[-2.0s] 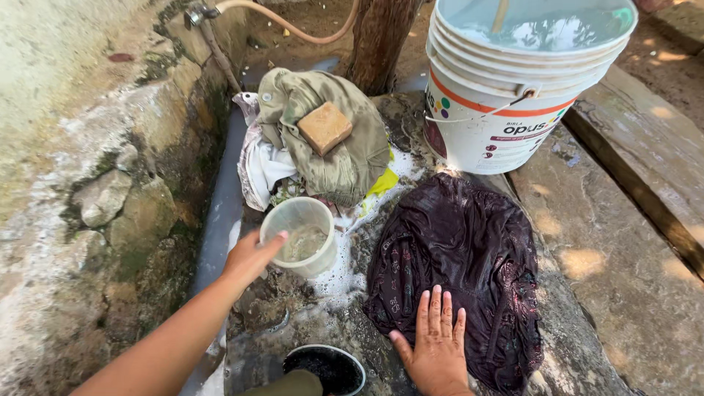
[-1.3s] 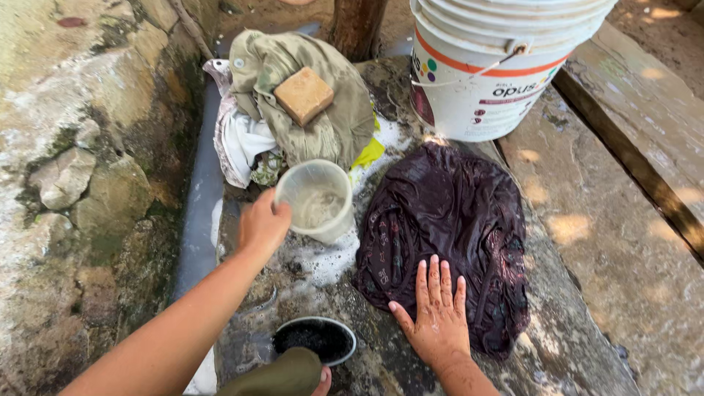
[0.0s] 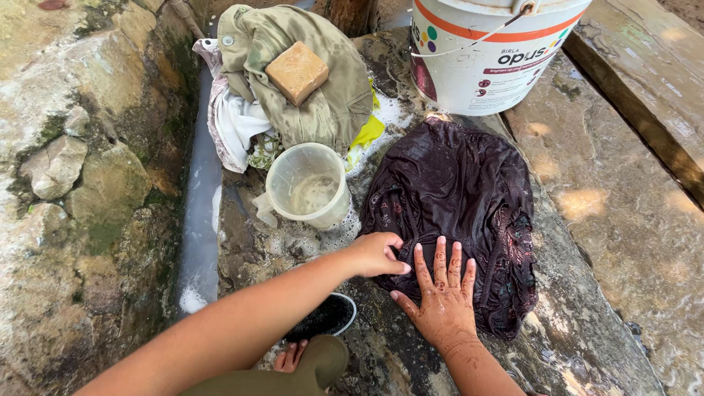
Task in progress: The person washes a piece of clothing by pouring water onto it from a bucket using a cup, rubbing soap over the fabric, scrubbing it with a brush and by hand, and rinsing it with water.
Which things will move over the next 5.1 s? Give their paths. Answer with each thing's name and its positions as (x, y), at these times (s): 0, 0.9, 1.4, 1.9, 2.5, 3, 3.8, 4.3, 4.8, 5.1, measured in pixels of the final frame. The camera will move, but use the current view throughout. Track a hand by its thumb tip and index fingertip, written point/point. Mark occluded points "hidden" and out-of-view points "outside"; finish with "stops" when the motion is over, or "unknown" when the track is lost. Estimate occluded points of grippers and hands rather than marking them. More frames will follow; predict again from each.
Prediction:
translucent plastic mug: (309, 186) (367, 195) (466, 123) outside outside outside (294, 185) stops
tan bar of soap: (297, 72) (297, 72) (297, 72) (297, 72) (297, 72) (297, 72) (297, 72) (304, 47) (431, 171) hidden
left hand: (410, 269)/(405, 257) (344, 222)/(341, 171) (401, 148)/(452, 127) outside outside outside (243, 173)/(234, 193) (303, 99)/(324, 55) (415, 203)/(419, 158) (478, 282)/(467, 248)
right hand: (391, 292)/(419, 242) (399, 284)/(428, 242) (407, 270)/(430, 228) outside outside (458, 162)/(493, 118) (390, 249)/(418, 209) (348, 132)/(382, 102) (471, 283)/(488, 244) (499, 324)/(513, 300)

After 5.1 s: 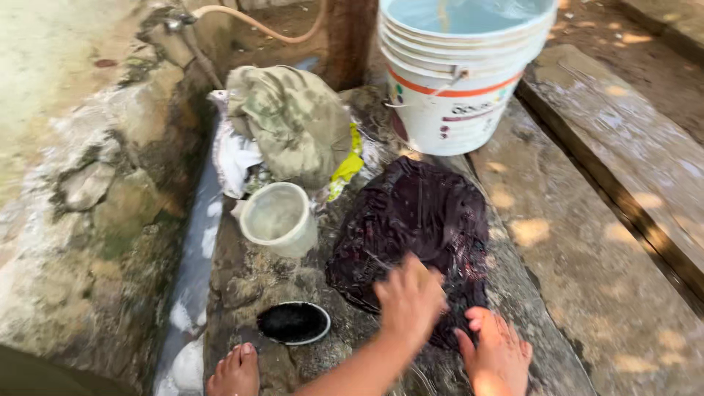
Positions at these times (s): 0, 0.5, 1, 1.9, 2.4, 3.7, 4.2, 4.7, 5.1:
tan bar of soap: hidden hidden hidden (450, 293) (459, 254) (359, 241) (408, 272) (414, 250) (420, 282)
left hand: (437, 295)/(427, 264) (433, 273)/(427, 251) (412, 295)/(390, 265) (452, 301)/(432, 266) (480, 308)/(476, 283) (400, 272)/(384, 249) (408, 283)/(402, 252) (446, 288)/(437, 265) (428, 317)/(430, 287)
right hand: (457, 335)/(469, 313) (472, 336)/(481, 318) (472, 301)/(487, 271) (528, 293)/(518, 265) (548, 274)/(539, 253) (501, 264)/(506, 242) (505, 263)/(502, 243) (521, 266)/(521, 247) (508, 258)/(510, 238)

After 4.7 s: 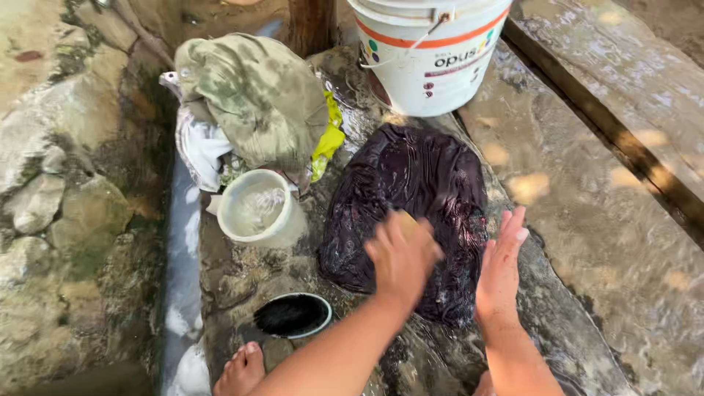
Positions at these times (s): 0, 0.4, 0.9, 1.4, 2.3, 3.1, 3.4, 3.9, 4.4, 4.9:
dark maroon garment: (409, 215) (409, 215) (409, 215) (409, 215) (409, 215) (424, 213) (424, 195) (426, 222) (417, 221) (422, 227)
tan bar of soap: (406, 227) (415, 260) (283, 93) (262, 95) stops
oval scrub brush: (293, 316) (293, 316) (293, 316) (293, 316) (293, 316) (407, 277) (401, 222) (394, 244) (445, 236) (433, 187)
left hand: (443, 264)/(432, 240) (428, 296)/(427, 265) (285, 124)/(290, 72) (261, 118)/(252, 95) (328, 366)/(295, 296) (417, 255)/(409, 231) (396, 239)/(404, 222) (410, 208)/(387, 186) (412, 207)/(400, 180) (446, 210)/(442, 173)
right hand: (522, 234)/(520, 212) (507, 228)/(507, 204) (335, 122)/(346, 97) (292, 150)/(300, 121) (461, 331)/(450, 304) (467, 323)/(458, 309) (469, 310)/(457, 296) (497, 366)/(467, 335) (496, 371)/(482, 343) (486, 357)/(491, 347)

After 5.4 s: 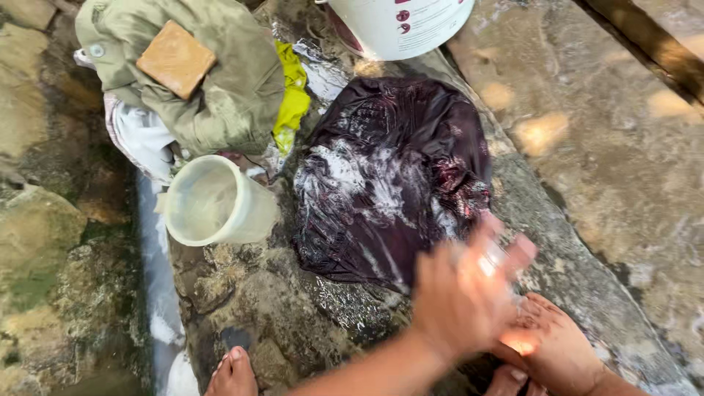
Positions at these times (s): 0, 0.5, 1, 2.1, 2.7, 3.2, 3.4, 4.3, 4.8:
dark maroon garment: (396, 181) (405, 190) (409, 182) (399, 177) (394, 199) (396, 194) (374, 178) stops
oval scrub brush: (489, 267) (324, 164) (403, 206) (488, 262) (356, 166) (347, 139) (390, 214) (362, 268) (384, 178)
left hand: (443, 206)/(424, 162) (345, 184)/(335, 151) (395, 213)/(389, 194) (515, 362)/(525, 361) (545, 391)/(562, 385) (360, 143)/(350, 109) (379, 170)/(379, 152) (427, 370)/(443, 325) (433, 368)/(444, 320)
right hand: (492, 343)/(487, 332) (480, 346)/(489, 332) (480, 345)/(488, 330) (478, 346)/(484, 328) (473, 353)/(479, 336) (476, 264)/(460, 277) (416, 182)/(401, 184) (352, 296)/(352, 238) (361, 208)/(383, 179)

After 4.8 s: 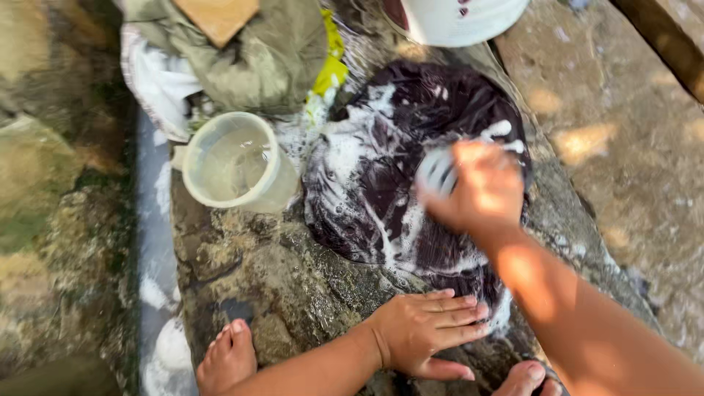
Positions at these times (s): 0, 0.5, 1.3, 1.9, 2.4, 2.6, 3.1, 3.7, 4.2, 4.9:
dark maroon garment: (416, 176) (415, 182) (439, 198) (440, 181) (441, 184) (443, 181) (444, 177) (433, 193) (438, 173) (434, 179)
oval scrub brush: (445, 176) (423, 197) (424, 196) (472, 248) (482, 196) (480, 217) (494, 228) (497, 153) (531, 242) (527, 192)
left hand: (467, 374)/(480, 326) (467, 369)/(476, 333) (437, 237)/(457, 179) (466, 275)/(503, 254) (505, 212)/(491, 185) (473, 246)/(476, 201) (491, 248)/(528, 228) (496, 182)/(518, 127) (533, 269)/(578, 224) (527, 202)/(557, 164)
right hand: (410, 203)/(439, 177) (413, 218)/(436, 175) (496, 336)/(482, 305) (505, 326)/(493, 312) (518, 332)/(478, 303) (517, 333)/(483, 305) (521, 331)/(484, 302) (492, 322)/(473, 296) (503, 328)/(484, 308) (494, 334)/(478, 314)

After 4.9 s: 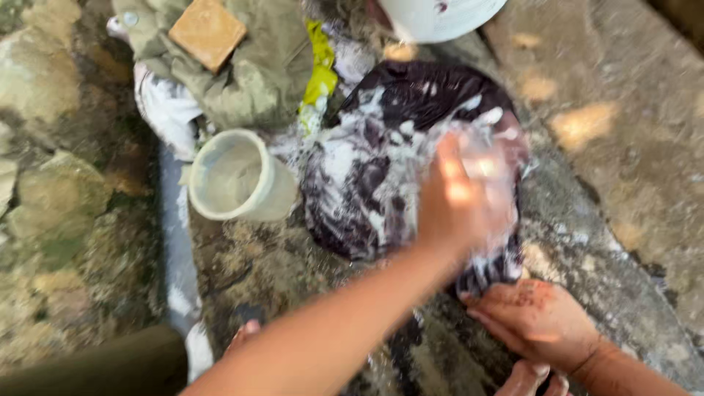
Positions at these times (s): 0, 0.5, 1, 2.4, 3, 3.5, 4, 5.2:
dark maroon garment: (412, 165) (409, 167) (412, 146) (406, 152) (405, 155) (369, 101) (449, 151) (462, 170)
oval scrub brush: (481, 171) (494, 211) (368, 113) (409, 164) (388, 218) (302, 264) stops
left hand: (494, 179)/(507, 139) (493, 204)/(511, 161) (402, 151)/(391, 118) (425, 184)/(437, 147) (391, 219)/(391, 178) (402, 223)/(311, 138) (386, 108)/(389, 94) (464, 173)/(460, 139)
right hand: (481, 315)/(467, 295) (483, 327)/(466, 309) (445, 232)/(451, 225) (511, 193)/(513, 164) (490, 268)/(466, 252) (454, 103)/(429, 103) (537, 208)/(572, 144) (434, 198)/(464, 167)

